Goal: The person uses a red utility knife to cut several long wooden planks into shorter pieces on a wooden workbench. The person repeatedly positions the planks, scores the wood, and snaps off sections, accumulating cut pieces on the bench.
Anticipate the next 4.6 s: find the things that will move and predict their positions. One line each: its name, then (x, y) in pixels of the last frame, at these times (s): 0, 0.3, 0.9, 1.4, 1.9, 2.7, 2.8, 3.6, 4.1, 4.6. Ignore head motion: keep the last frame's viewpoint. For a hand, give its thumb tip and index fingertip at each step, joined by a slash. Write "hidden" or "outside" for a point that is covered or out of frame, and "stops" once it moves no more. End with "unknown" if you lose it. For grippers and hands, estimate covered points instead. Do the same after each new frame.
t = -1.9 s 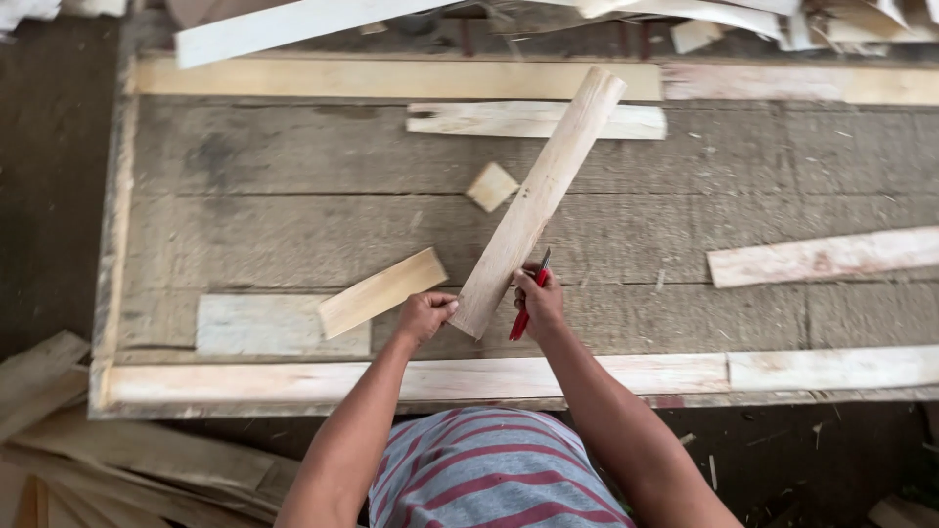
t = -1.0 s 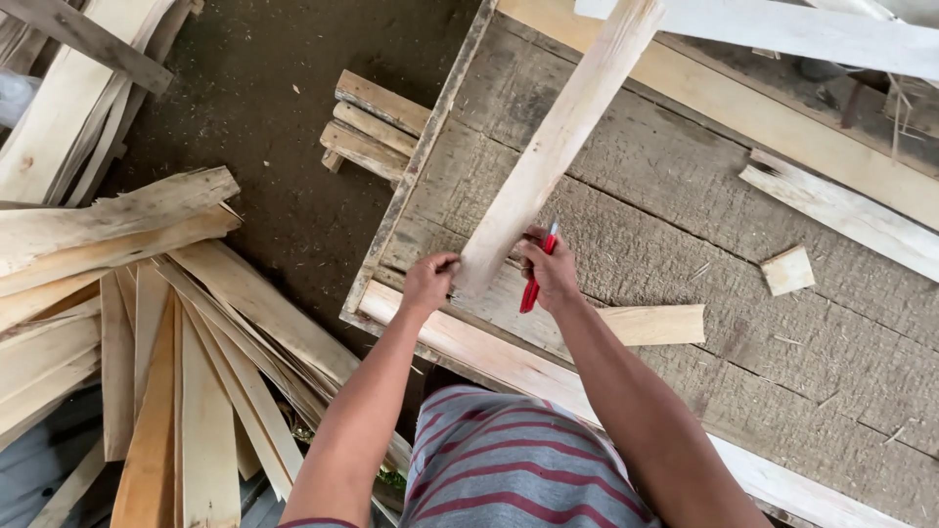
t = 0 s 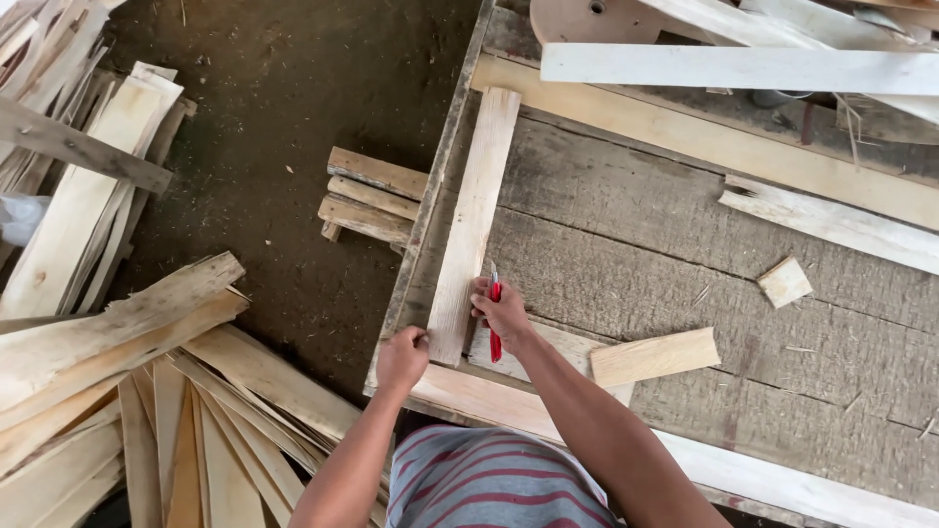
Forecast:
red utility knife: (494, 311) (482, 316) (471, 300) (469, 306) (464, 299) (474, 271) (469, 271) (503, 164) (491, 123) (511, 135)
left hand: (431, 339)/(431, 338) (414, 335)/(415, 336) (416, 329)/(406, 321) (423, 343)/(427, 298) (421, 350)/(427, 297) (443, 321)/(448, 265) (442, 323)/(449, 267) (481, 232)/(477, 180) (473, 218)/(477, 179) (468, 221)/(476, 181)
right hand: (472, 299)/(478, 285) (460, 296)/(466, 287) (446, 294)/(456, 278) (444, 306)/(459, 282) (440, 310)/(452, 290) (448, 279)/(462, 260) (446, 277)/(459, 260) (488, 170)/(503, 145) (477, 129)/(490, 100) (489, 124)/(509, 101)

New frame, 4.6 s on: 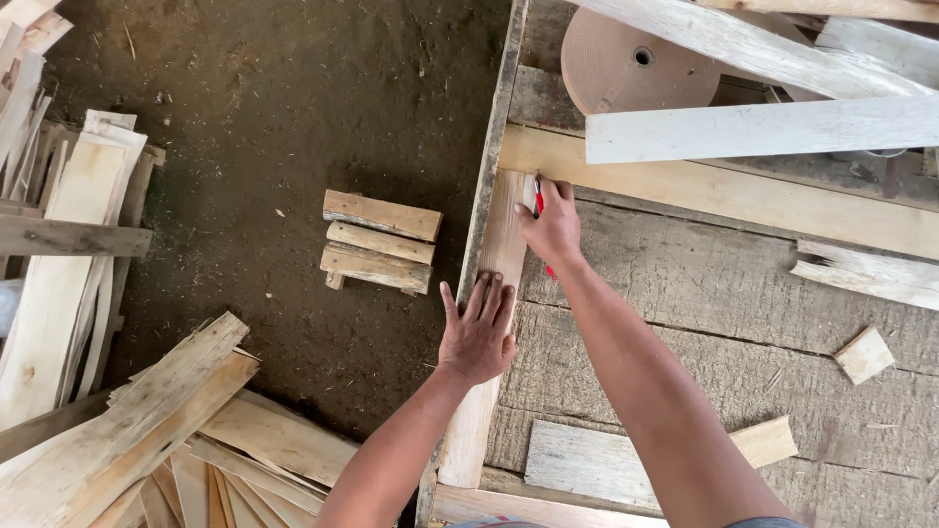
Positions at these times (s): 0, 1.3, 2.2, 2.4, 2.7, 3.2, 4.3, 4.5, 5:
red utility knife: (543, 220) (532, 418) (693, 492) (691, 500) (709, 496) (768, 504) outside (911, 367) (903, 383)
short tan wood piece: (751, 447) (751, 447) (725, 448) (721, 448) (724, 428) (802, 444) (864, 360) (855, 342) (858, 328)
short wide grey-white wood piece: (609, 465) (609, 465) (613, 470) (609, 465) (604, 458) (651, 438) (829, 390) (827, 373) (834, 363)
small square wood piece: (864, 355) (864, 355) (864, 355) (864, 355) (864, 355) (864, 355) (882, 353) (854, 339) hidden
left hand: (508, 338)/(511, 287) (482, 448)/(493, 377) (589, 513)/(607, 452) (596, 510)/(616, 449) (618, 475)/(607, 447) (669, 445)/(658, 440) (891, 408)/(831, 397) (882, 387)/(834, 382) (888, 370)/(823, 366)
right hand: (516, 210)/(536, 179) (518, 417)/(526, 384) (668, 458)/(706, 471) (674, 463)/(705, 469) (703, 461)/(717, 462) (774, 468)/(773, 473) (927, 398)/outside (891, 388)/(922, 338) (889, 363)/(884, 351)

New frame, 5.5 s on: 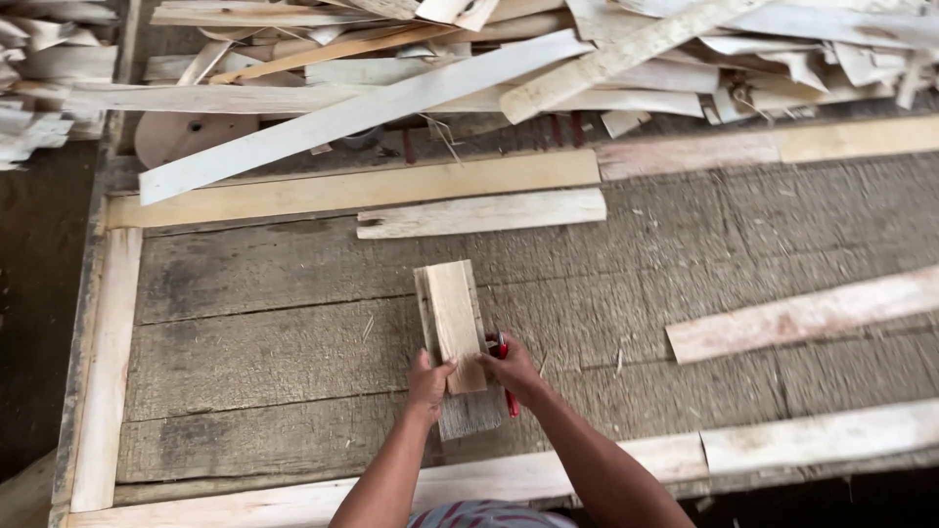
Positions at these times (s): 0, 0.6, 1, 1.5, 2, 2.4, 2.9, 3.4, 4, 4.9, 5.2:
red utility knife: (506, 370) (559, 440) (612, 375) (647, 219) (649, 173) (714, 331) (743, 416) (831, 429) outside outside outside
short tan wood piece: (456, 327) (546, 364) (604, 309) (649, 167) (620, 62) stops
short wide grey-white wood piece: (459, 356) (526, 382) (572, 326) (617, 185) (597, 77) stops
long pinkish cracked wooden plank: (829, 311) (829, 311) (829, 311) (829, 311) (829, 311) (829, 311) (826, 295) (817, 297) (934, 253) outside outside
left hand: (455, 355)/(422, 348) (529, 402)/(512, 375) (532, 326)/(525, 331) (580, 250)/(577, 256) (606, 230)/(608, 233) (659, 324)/(649, 317) (702, 380)/(691, 329) (724, 366)/(713, 329) outside outside outside
right hand: (474, 354)/(482, 341) (536, 403)/(544, 410) (599, 336)/(607, 346) (647, 183)/(650, 191) (648, 134)/(639, 131) (706, 294)/(706, 295) (739, 379)/(739, 371) (825, 403)/(809, 379) outside outside outside

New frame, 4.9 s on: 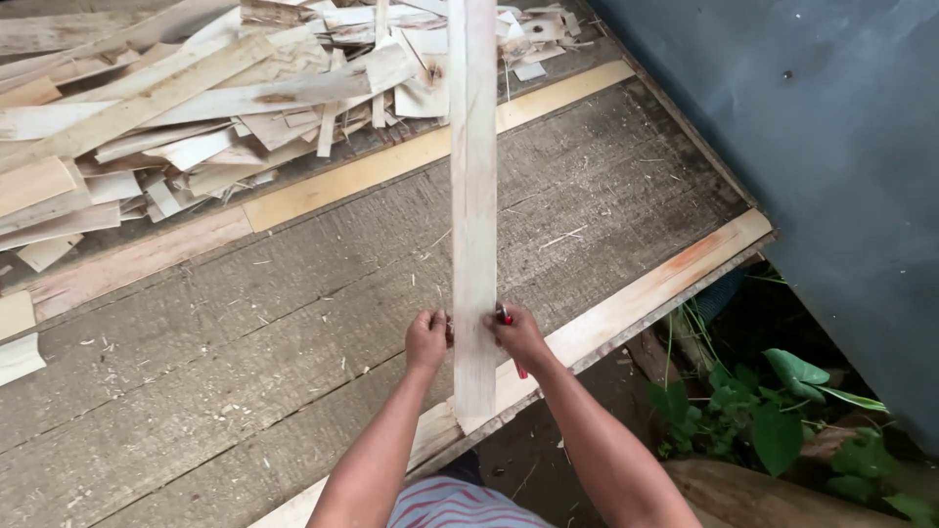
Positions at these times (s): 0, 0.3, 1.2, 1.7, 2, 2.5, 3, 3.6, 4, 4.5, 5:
red utility knife: (512, 337) (550, 302) (651, 229) (716, 207) (754, 205) (758, 206) (763, 207) (740, 187) (748, 184) (758, 193) (742, 201)
long pinkish cracked wooden plank: (474, 198) (517, 159) (527, 127) (576, 115) (595, 101) (638, 109) (631, 111) (641, 105) (646, 101) (646, 97) (640, 107)
left hand: (440, 310)/(449, 322) (497, 306)/(496, 309) (609, 235)/(595, 228) (650, 195)/(642, 192) (668, 171)/(663, 170) (700, 159)/(679, 149) (703, 195)/(681, 189) (721, 183)/(695, 178) stops
right hand: (479, 320)/(484, 320) (522, 283)/(523, 280) (633, 237)/(625, 223) (699, 206)/(695, 192) (735, 198)/(730, 195) (740, 196)/(736, 197) (744, 197)/(738, 193) (735, 191)/(729, 187) (750, 186)/(743, 186) (749, 194)/(745, 195) (739, 199)/(735, 199)

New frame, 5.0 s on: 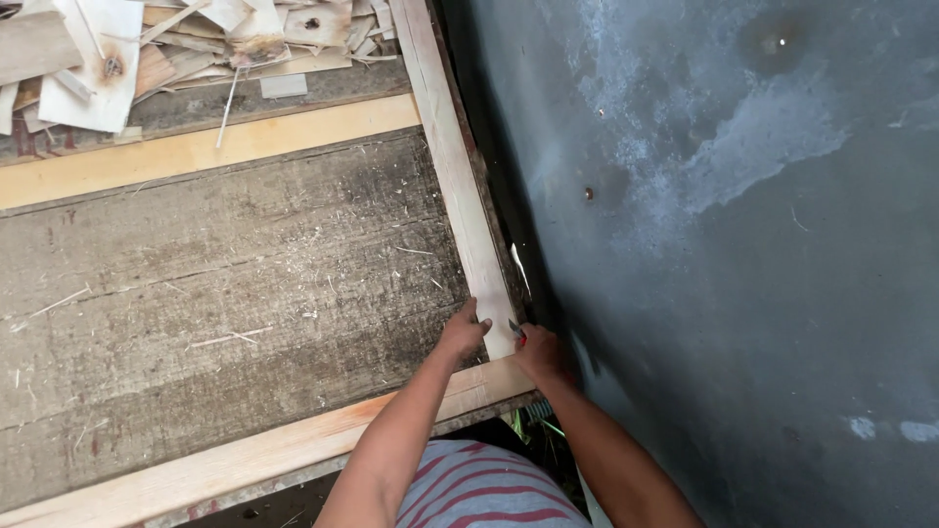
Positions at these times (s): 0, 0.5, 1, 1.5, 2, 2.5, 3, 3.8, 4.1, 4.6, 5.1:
red utility knife: (522, 339) (502, 301) (500, 289) (471, 133) (480, 112) (479, 112) (498, 102) (476, 116) (499, 249) (483, 288) (389, 328)
long pinkish cracked wooden plank: (456, 167) (449, 146) (443, 143) (442, 130) (440, 124) (440, 123) (440, 123) (441, 127) (448, 146) (435, 167) (305, 172)
left hand: (489, 318)/(474, 300) (448, 267)/(444, 251) (461, 178)/(450, 142) (461, 180)/(448, 141) (460, 183)/(447, 143) (461, 185)/(447, 144) (460, 185)/(447, 144) (462, 184)/(449, 144) (462, 189)/(450, 150) (442, 240)/(446, 233) (278, 252)/(283, 252)
right hand: (518, 337)/(518, 333) (492, 300)/(494, 277) (480, 281)/(479, 263) (460, 136)/(472, 144) (445, 120)/(445, 115) (449, 123)/(444, 116) (465, 114)/(464, 111) (470, 119)/(482, 128) (475, 228)/(489, 218) (462, 266)/(466, 265) (362, 306)/(372, 299)

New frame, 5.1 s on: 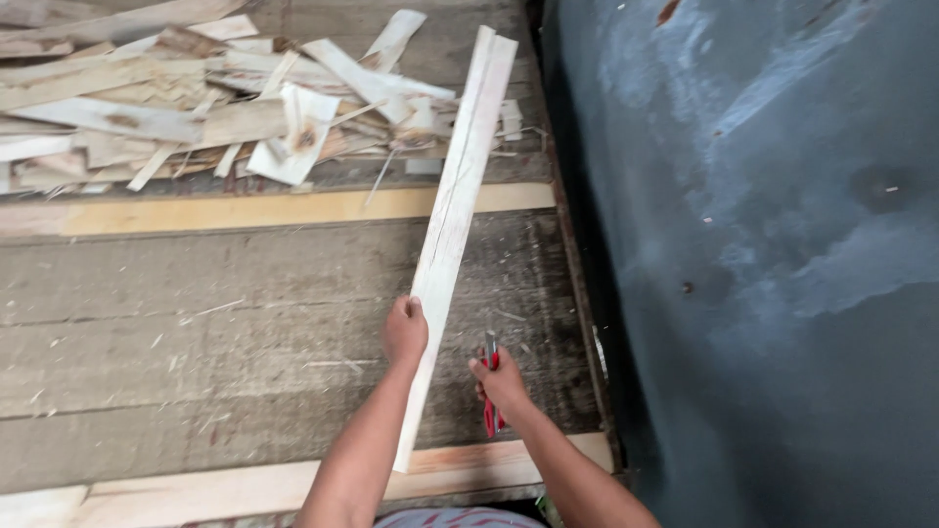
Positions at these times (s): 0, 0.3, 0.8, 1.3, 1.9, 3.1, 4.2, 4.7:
red utility knife: (491, 386) (427, 382) (371, 424) (359, 344) (361, 323) (356, 317) (358, 325) (353, 312)
long pinkish cracked wooden plank: (446, 238) (400, 270) (318, 330) (311, 327) (320, 327) stops
left hand: (414, 300)/(413, 301) (329, 321)/(325, 328) (247, 333)/(243, 321) (341, 335)/(348, 307) (347, 341)/(355, 309) stops
right hand: (472, 360)/(479, 356) (412, 357)/(420, 356) (354, 409)/(361, 408) (340, 355)/(356, 363) (347, 338)/(359, 342) (351, 339)/(359, 337) (348, 344)/(359, 344) (345, 331)/(354, 333)

